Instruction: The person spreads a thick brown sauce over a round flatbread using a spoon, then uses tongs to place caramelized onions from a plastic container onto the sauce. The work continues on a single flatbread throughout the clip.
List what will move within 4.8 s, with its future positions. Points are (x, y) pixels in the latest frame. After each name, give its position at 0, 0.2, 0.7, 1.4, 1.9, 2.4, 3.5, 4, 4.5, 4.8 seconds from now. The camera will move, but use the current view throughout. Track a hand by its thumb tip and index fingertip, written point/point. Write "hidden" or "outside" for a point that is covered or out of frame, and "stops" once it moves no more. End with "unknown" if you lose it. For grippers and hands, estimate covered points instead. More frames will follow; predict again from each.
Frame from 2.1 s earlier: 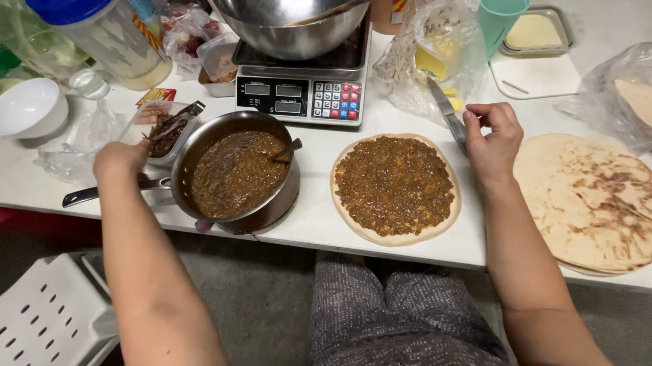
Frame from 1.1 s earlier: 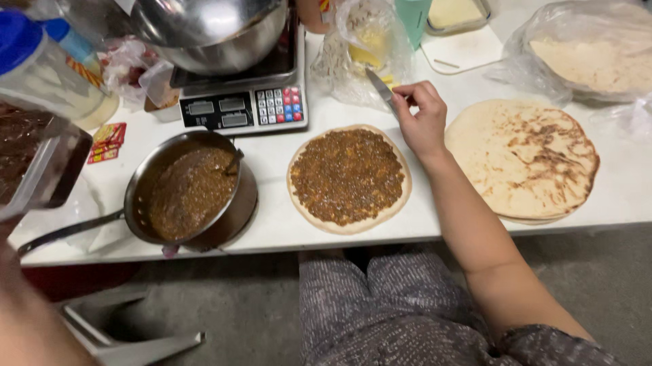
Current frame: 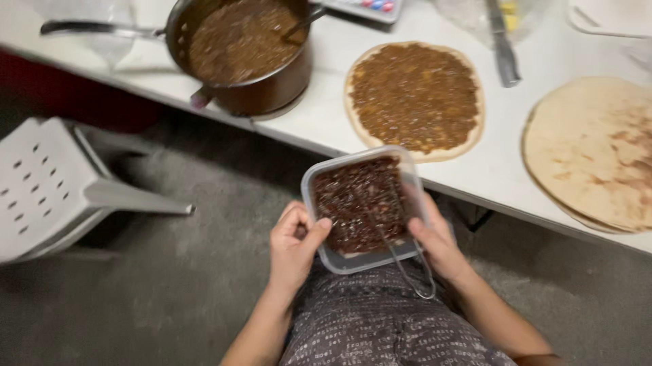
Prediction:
clear plastic container of caramelized onions: (365, 208) (358, 211) (323, 198) (327, 199) (331, 196) (346, 205) (342, 201) (332, 191) (331, 187) (333, 185)
metal tongs: (399, 249) (405, 243) (362, 198) (350, 178) (390, 197) (382, 178) (403, 169) (405, 201) (394, 189) (409, 176)
left hand: (324, 223)/(311, 223) (313, 250)/(322, 200) (306, 241)/(299, 194) (318, 247)/(299, 194) (300, 233)/(310, 194) (310, 234)/(318, 193) (303, 228)/(314, 191) (297, 224)/(310, 189) (302, 220)/(305, 182) (309, 220)/(302, 180)
right hand: (413, 224)/(405, 183) (415, 213)/(393, 178) (382, 226)/(386, 173) (356, 196)/(358, 172) (423, 227)/(398, 179) (395, 191)/(380, 158) (424, 188)/(413, 152) (421, 219)/(417, 175) (413, 207)/(410, 174) (425, 190)/(427, 171)

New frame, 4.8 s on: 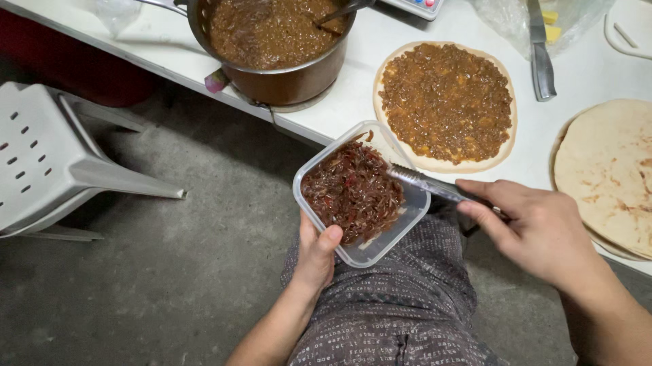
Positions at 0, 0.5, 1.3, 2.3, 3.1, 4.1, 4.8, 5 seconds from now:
clear plastic container of caramelized onions: (361, 193) (363, 192) (363, 188) (342, 178) (338, 174) (343, 173) stops
metal tongs: (443, 190) (451, 186) (450, 181) (468, 143) (464, 140) (446, 173) (430, 167) (466, 159)
left hand: (338, 231)/(323, 183) (339, 227)/(326, 182) (340, 221)/(328, 179) (317, 211)/(313, 175) (313, 208)/(308, 173) (323, 209)/(309, 169) stops
right hand: (464, 209)/(466, 188) (476, 203)/(474, 182) (477, 197)/(476, 178) (479, 157)/(485, 142) (471, 156)/(476, 141) (468, 190)/(468, 169) (451, 179)/(451, 162) (492, 176)/(488, 158)

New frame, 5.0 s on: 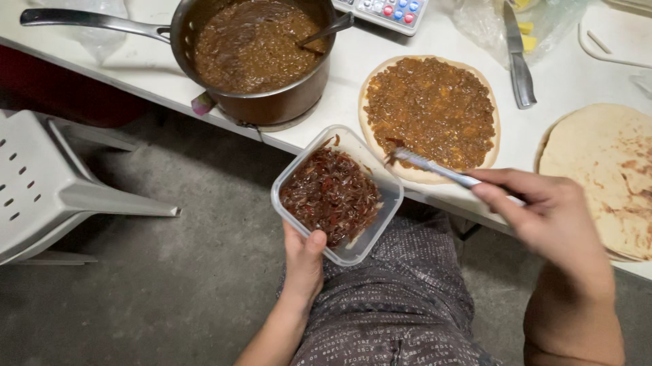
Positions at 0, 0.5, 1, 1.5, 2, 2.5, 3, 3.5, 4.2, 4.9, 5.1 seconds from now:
metal tongs: (453, 176) (458, 173) (458, 175) (458, 174) (447, 165) (450, 166) (417, 194) (478, 179) (492, 180) (454, 198) (425, 192)
right hand: (479, 192)/(475, 174) (475, 184)/(477, 173) (473, 188)/(478, 175) (472, 188)/(478, 173) (459, 180)/(464, 165) (466, 180)/(471, 164) (432, 208)/(436, 193) (503, 196)/(500, 178) (506, 195)/(511, 182) (481, 211)/(478, 190) (441, 207)/(446, 191)

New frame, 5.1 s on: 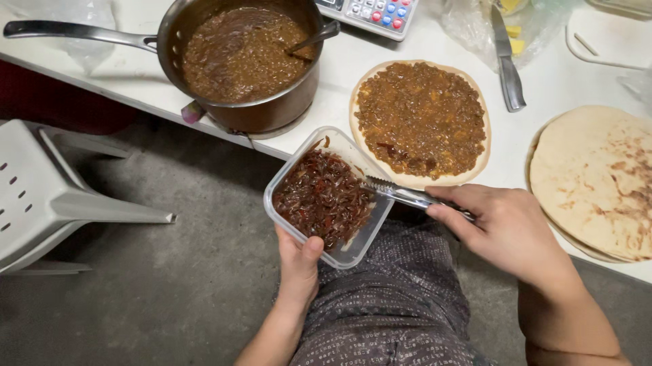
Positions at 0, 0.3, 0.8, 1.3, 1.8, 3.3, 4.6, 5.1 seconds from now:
clear plastic container of caramelized onions: (329, 197) (328, 197) (328, 197) (325, 196) (317, 194) (312, 193) (319, 192) (322, 192)
metal tongs: (416, 198) (409, 198) (396, 202) (435, 160) (422, 146) (422, 148) (427, 147) (395, 170)
left hand: (318, 241)/(293, 194) (317, 240)/(292, 195) (316, 239)/(293, 192) (311, 238)/(289, 194) (303, 236)/(286, 193) (300, 233)/(281, 195) (308, 234)/(284, 190) (312, 233)/(286, 191)
right hand: (432, 214)/(436, 198) (429, 206)/(427, 192) (416, 214)/(413, 195) (460, 174)/(456, 157) (440, 155)/(443, 144) (437, 162)/(440, 150) (438, 167)/(439, 146) (433, 194)/(409, 160)

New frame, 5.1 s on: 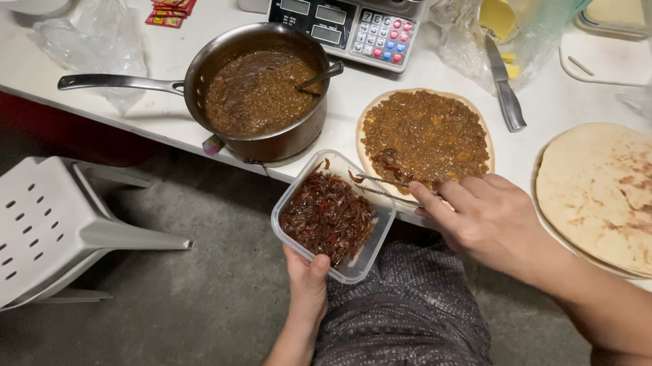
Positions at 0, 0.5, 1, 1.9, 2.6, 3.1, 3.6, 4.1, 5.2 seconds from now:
clear plastic container of caramelized onions: (333, 216) (330, 215) (331, 215) (331, 215) (334, 215) (331, 208) (323, 208) (319, 208) (331, 210)
metal tongs: (402, 192) (436, 149) (426, 150) (418, 154) (379, 193) (437, 150) (431, 145) (427, 150) (385, 198)
left hand: (325, 256)/(299, 216) (321, 256)/(298, 215) (320, 256)/(298, 216) (321, 256)/(298, 214) (326, 254)/(303, 216) (316, 247)/(301, 208) (303, 246)/(297, 210) (298, 244)/(298, 215) (319, 255)/(299, 208)
right hand: (441, 214)/(415, 182) (453, 166)/(452, 150) (441, 161)/(442, 145) (432, 162)/(431, 148) (395, 204)/(397, 189) (457, 165)/(454, 147) (442, 157)/(446, 146) (434, 161)/(436, 151) (399, 208)/(401, 191)

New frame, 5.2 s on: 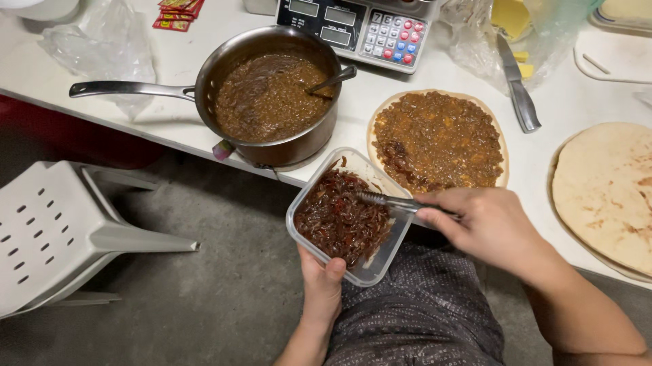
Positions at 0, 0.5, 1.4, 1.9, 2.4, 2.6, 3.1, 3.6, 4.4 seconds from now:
clear plastic container of caramelized onions: (349, 217) (345, 215) (339, 215) stops
metal tongs: (404, 204) (454, 149) (422, 143) (426, 138) (425, 134) (425, 142) (425, 142) (430, 124) (424, 126)
left hand: (340, 263)/(315, 214) (332, 256)/(313, 212) (324, 256)/(309, 215) stops
right hand: (420, 214)/(420, 197) (474, 163)/(470, 147) (432, 150)/(434, 142) (435, 148)/(438, 140) (428, 145)/(431, 136) (433, 151)/(437, 142) (437, 155)/(440, 139) (440, 136)/(441, 125) (432, 135)/(433, 126)

